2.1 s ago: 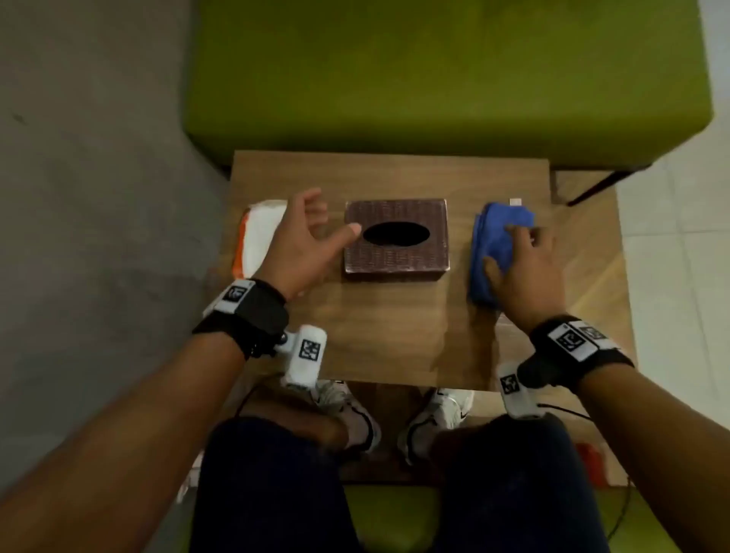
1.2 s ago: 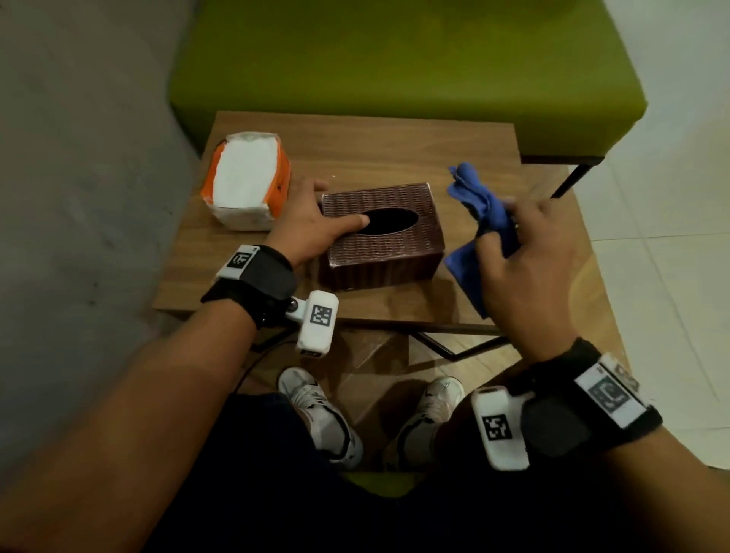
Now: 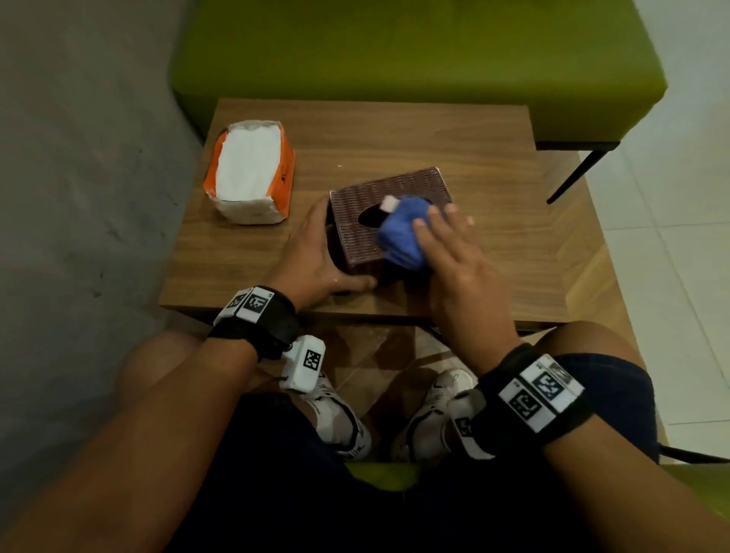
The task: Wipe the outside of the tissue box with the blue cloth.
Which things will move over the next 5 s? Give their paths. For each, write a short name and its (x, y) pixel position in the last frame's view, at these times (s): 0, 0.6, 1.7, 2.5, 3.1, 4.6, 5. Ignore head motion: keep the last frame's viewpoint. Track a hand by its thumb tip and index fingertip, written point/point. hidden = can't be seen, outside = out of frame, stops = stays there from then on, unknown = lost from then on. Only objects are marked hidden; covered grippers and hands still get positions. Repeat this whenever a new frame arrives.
brown woven tissue box: (391, 219) (397, 222) (399, 224) (400, 222) (395, 217) (393, 200) (390, 202)
blue cloth: (407, 233) (359, 253) (420, 248) (437, 249) (428, 232) (399, 241) (419, 223)
left hand: (376, 281)/(340, 196) (355, 280)/(333, 209) (380, 282)/(344, 203) (379, 283)/(350, 196) (361, 268)/(353, 177) (374, 190)/(362, 197) (374, 190)/(362, 189)
right hand: (437, 264)/(425, 222) (376, 285)/(356, 244) (432, 279)/(419, 247) (452, 285)/(436, 249) (440, 261)/(432, 229) (410, 270)/(395, 246) (434, 240)/(418, 219)

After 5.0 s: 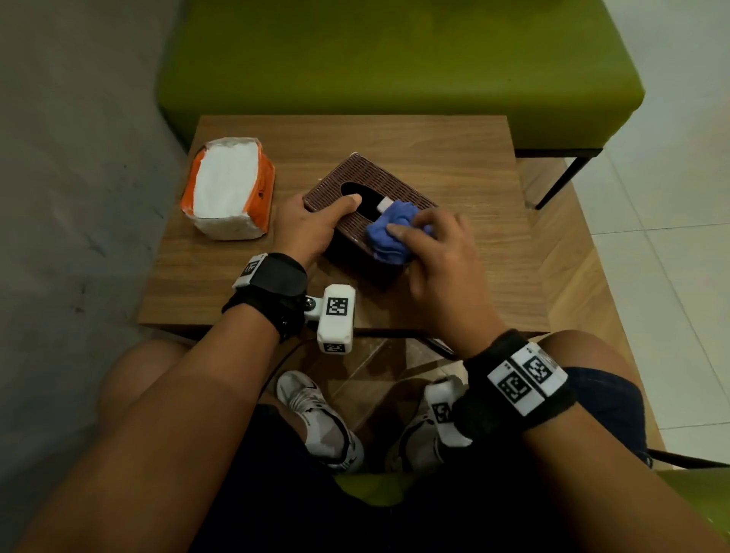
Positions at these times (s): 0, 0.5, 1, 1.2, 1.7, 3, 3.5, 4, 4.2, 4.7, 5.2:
brown woven tissue box: (370, 212) (371, 212) (369, 214) (365, 214) (366, 220) (379, 216) (377, 225) (376, 221) (376, 224) (378, 205) (390, 212)
blue cloth: (397, 233) (371, 254) (364, 252) (396, 230) (390, 250) (399, 238) (397, 238) (377, 249) (391, 220) (350, 234) (358, 243)
left hand: (354, 201)/(343, 200) (354, 201)/(346, 202) (353, 202)/(348, 201) (352, 201)/(345, 197) (354, 205)/(347, 198) (367, 208)/(363, 205) (363, 212)/(361, 207) (363, 214)/(362, 213) (365, 212)/(363, 215) (351, 183)/(319, 206) (367, 201)/(359, 209)
right hand: (412, 250)/(397, 228) (386, 272)/(373, 254) (379, 277)/(369, 255) (408, 249)/(398, 230) (405, 267)/(394, 247) (412, 267)/(400, 235) (415, 258)/(400, 234) (387, 278)/(367, 254) (406, 234)/(390, 220) (362, 264)/(350, 234) (376, 262)/(360, 239)

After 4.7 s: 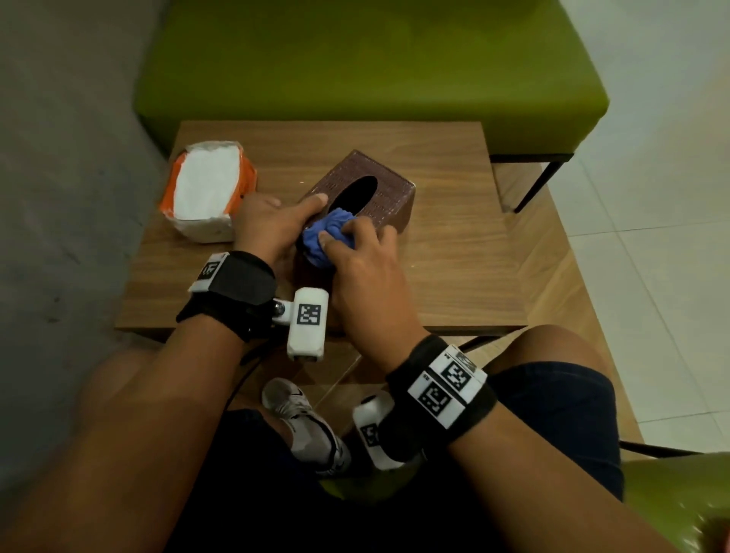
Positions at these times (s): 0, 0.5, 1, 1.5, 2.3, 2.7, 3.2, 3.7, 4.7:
brown woven tissue box: (356, 208) (367, 214) (363, 220) (368, 215) (368, 218) (369, 218) (370, 220) (373, 217) (380, 216)
blue cloth: (327, 236) (336, 245) (393, 227) (364, 236) (405, 224) (359, 242) (421, 221) (345, 245) (311, 199)
left hand: (328, 187)/(297, 210) (344, 204)/(337, 212) (342, 204)/(337, 198) (347, 224)/(316, 186) (350, 270)/(328, 179) (352, 273)/(321, 186) (355, 272)/(317, 191) (357, 266)/(319, 193) (361, 266)/(323, 197)
right hand: (340, 265)/(328, 236) (353, 263)/(338, 241) (406, 255)/(394, 223) (376, 268)/(364, 232) (416, 260)/(406, 224) (369, 271)/(362, 239) (434, 243)/(421, 216) (361, 271)/(353, 247) (329, 217)/(327, 217)

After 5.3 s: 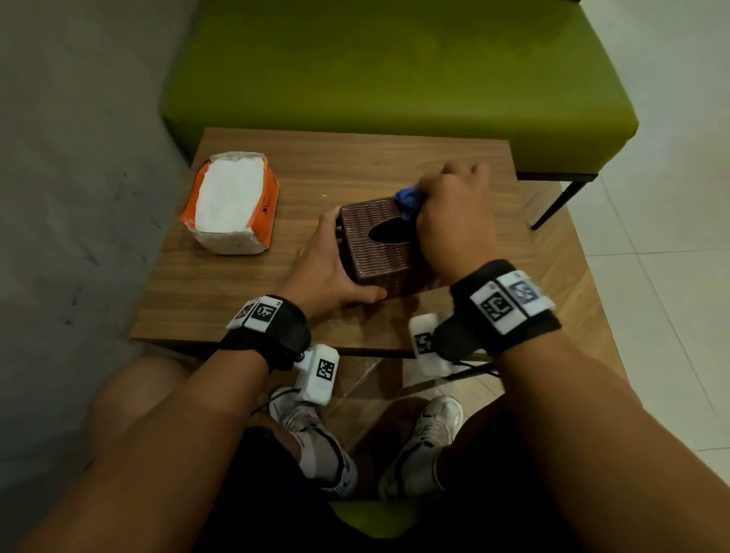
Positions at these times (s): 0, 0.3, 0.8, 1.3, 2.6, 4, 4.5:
blue cloth: (409, 202) (408, 203) (351, 239) (340, 219) (413, 246) (462, 270) (463, 193)
left hand: (386, 295)/(349, 210) (383, 296)/(347, 213) (385, 297)/(342, 211) (383, 276)/(356, 224) (387, 299)/(349, 213) (389, 299)/(351, 216) (384, 278)/(343, 182)
right hand: (426, 197)/(420, 195) (417, 205)/(415, 199) (371, 244)/(359, 237) (366, 239)/(360, 226) (418, 253)/(419, 249) (484, 266)/(463, 241) (480, 196)/(457, 169)

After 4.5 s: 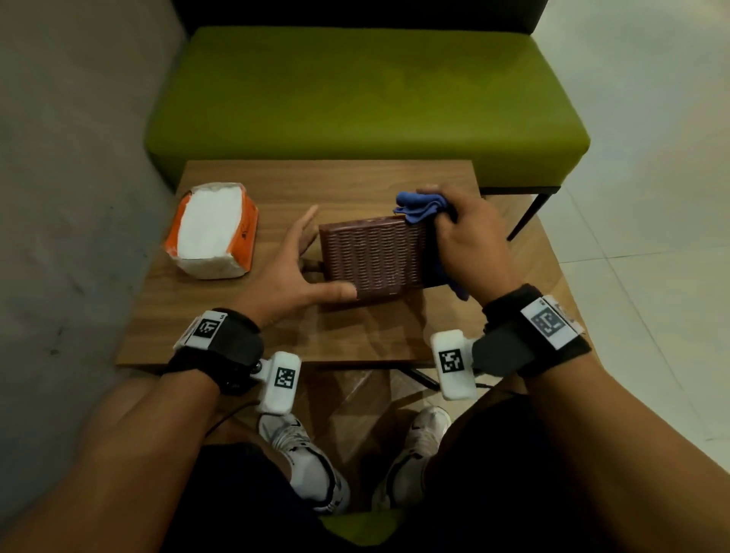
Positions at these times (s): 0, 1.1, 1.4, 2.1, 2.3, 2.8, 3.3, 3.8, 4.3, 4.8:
brown woven tissue box: (378, 258) (377, 251) (380, 250) (386, 252) (388, 248) (391, 247) (378, 255) (383, 253) (379, 245) (386, 223)
blue cloth: (424, 211) (411, 234) (431, 245) (400, 278) (370, 273) (343, 261) (411, 226) (438, 246) (449, 246) (363, 240)
left hand: (355, 291)/(316, 205) (349, 309)/(334, 237) (341, 310)/(329, 236) (344, 308)/(334, 240) (346, 308)/(336, 240) (340, 308)/(331, 241) (342, 312)/(330, 243) (345, 313)/(333, 244) (372, 312)/(341, 221) (374, 270)/(347, 202)
right hand: (440, 212)/(418, 190) (422, 263)/(413, 226) (446, 267)/(440, 234) (405, 298)/(400, 263) (381, 297)/(370, 264) (360, 290)/(349, 252) (425, 250)/(413, 218) (461, 271)/(445, 238) (468, 245)/(446, 207) (396, 270)/(373, 228)

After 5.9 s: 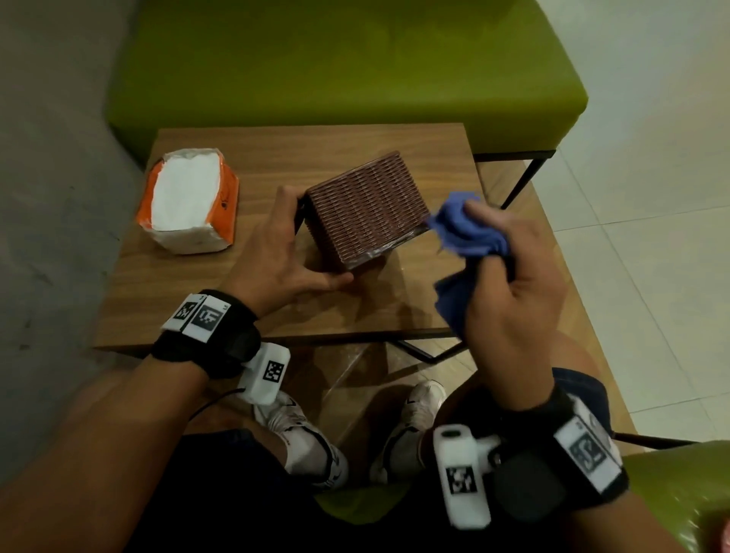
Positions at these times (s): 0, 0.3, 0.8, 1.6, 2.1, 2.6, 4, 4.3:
blue cloth: (465, 245) (423, 262) (410, 238) (392, 209) (347, 222) (431, 181) (410, 250) (445, 246)
left hand: (351, 280)/(318, 204) (336, 273)/(320, 183) (343, 274)/(325, 185) (344, 269)/(323, 190) (346, 276)/(335, 197) (357, 274)/(332, 192) (354, 272)/(330, 194) (355, 275)/(318, 198)
right hand: (484, 259)/(469, 214) (429, 238)/(426, 198) (417, 263)/(414, 223) (388, 230)/(392, 203) (355, 252)/(349, 221) (433, 191)/(432, 174) (410, 274)/(406, 246) (462, 250)/(449, 223)

